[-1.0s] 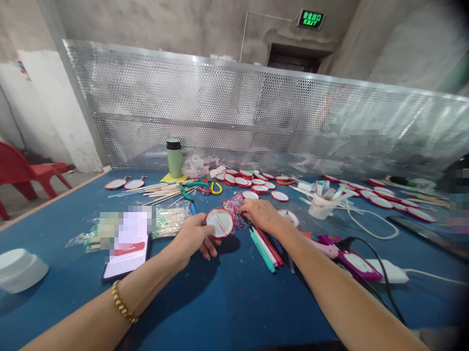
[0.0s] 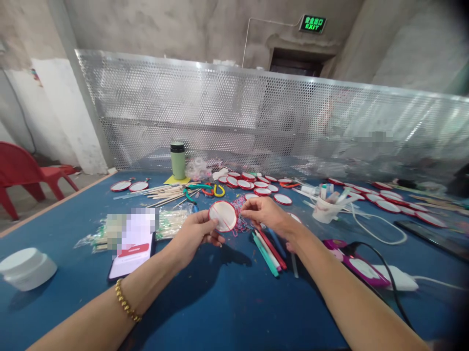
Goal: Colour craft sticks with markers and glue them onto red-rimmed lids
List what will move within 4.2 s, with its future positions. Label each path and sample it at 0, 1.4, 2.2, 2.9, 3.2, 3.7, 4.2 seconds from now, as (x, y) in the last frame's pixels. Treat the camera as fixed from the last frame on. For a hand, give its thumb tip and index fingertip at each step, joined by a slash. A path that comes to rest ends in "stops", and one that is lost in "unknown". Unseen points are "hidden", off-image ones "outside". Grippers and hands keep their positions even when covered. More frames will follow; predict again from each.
red-rimmed white lid: (223, 216) (220, 206) (223, 211) (216, 200) (220, 203) (218, 205) (228, 225)
small pink rubber band: (240, 216) (231, 226) (227, 223) (223, 221) (228, 227) (229, 225) (228, 213)
left hand: (223, 221)/(223, 223) (221, 212)/(224, 210) (225, 215)/(227, 211) (218, 207)/(217, 210) (218, 208)/(219, 209) (218, 206)/(220, 210) (224, 225)/(221, 229)
right hand: (239, 213)/(243, 215) (228, 225)/(237, 229) (224, 228)/(228, 229) (224, 220)/(221, 228) (238, 211)/(240, 219) (236, 215)/(229, 208) (232, 224)/(228, 206)

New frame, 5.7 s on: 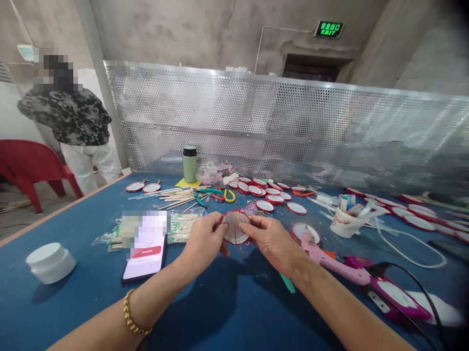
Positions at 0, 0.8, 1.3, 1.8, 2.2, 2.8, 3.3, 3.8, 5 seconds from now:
red-rimmed white lid: (235, 227) (235, 226) (233, 224) (233, 226) (231, 221) (227, 214) (228, 215) (229, 218) (239, 228)
small pink rubber band: (235, 230) (234, 230) (233, 229) (234, 230) (231, 226) (228, 218) (228, 219) (229, 221) (237, 231)
left hand: (228, 225)/(227, 235) (226, 223)/(223, 235) (224, 222)/(222, 235) (225, 224)/(221, 236) (223, 221)/(219, 234) (220, 216)/(218, 227) (224, 215)/(220, 227) (224, 218)/(222, 229) (230, 224)/(228, 235)
right hand: (238, 224)/(232, 222) (236, 223)/(231, 218) (238, 220)/(236, 217) (238, 221)/(236, 217) (241, 221)/(241, 216) (246, 225)/(250, 215) (246, 218)/(243, 221) (240, 226)/(237, 230) (257, 212)/(254, 214)

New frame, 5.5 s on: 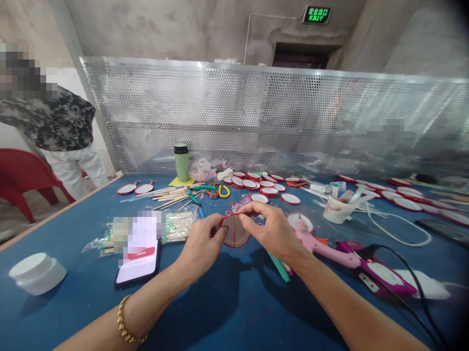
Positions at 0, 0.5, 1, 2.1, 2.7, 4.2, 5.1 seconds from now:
red-rimmed white lid: (235, 231) (235, 231) (234, 232) (235, 234) (235, 236) (236, 238) (225, 240)
left hand: (225, 227)/(223, 238) (226, 228)/(224, 238) (223, 229)/(224, 238) (224, 232)/(226, 240) (225, 231)/(226, 239) (227, 233)/(227, 242) (215, 233)/(219, 234)
right hand: (243, 215)/(238, 216) (242, 218)/(237, 218) (239, 218)/(237, 217) (241, 222)/(236, 219) (242, 222)/(237, 220) (241, 217)/(239, 224) (264, 198)/(261, 204)

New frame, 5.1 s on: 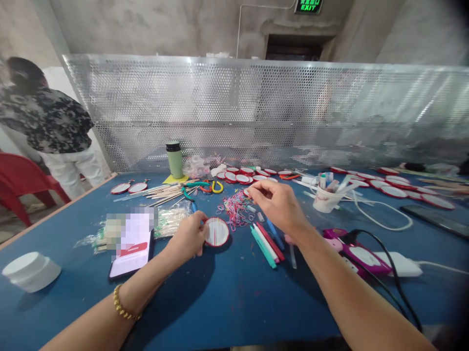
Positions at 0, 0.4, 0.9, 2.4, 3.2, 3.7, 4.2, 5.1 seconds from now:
left hand: (207, 226)/(211, 226) (202, 225)/(201, 229) (229, 259)/(219, 222) (184, 190)/(187, 194) unknown
right hand: (251, 189)/(248, 196) (253, 190)/(251, 197) (263, 181)/(261, 188) (278, 180)/(275, 186) (270, 186)/(266, 191) (271, 186)/(267, 191) (269, 185)/(265, 189) (250, 213)/(258, 225)

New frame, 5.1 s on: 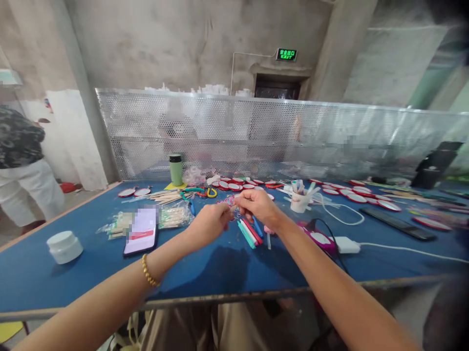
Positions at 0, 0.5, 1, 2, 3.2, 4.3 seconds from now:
pink-red marker: (251, 231) (251, 231) hidden hidden (248, 223) (274, 227)
left hand: (232, 215)/(230, 223) (226, 201)/(226, 208) (222, 207)/(222, 212) (224, 212)/(226, 217) (220, 213)/(224, 216) (234, 210)/(235, 213)
right hand: (232, 198)/(238, 209) (249, 194)/(248, 202) (247, 215)/(251, 222) (246, 222)/(250, 228) (247, 213)/(241, 212) (265, 218)/(262, 220)

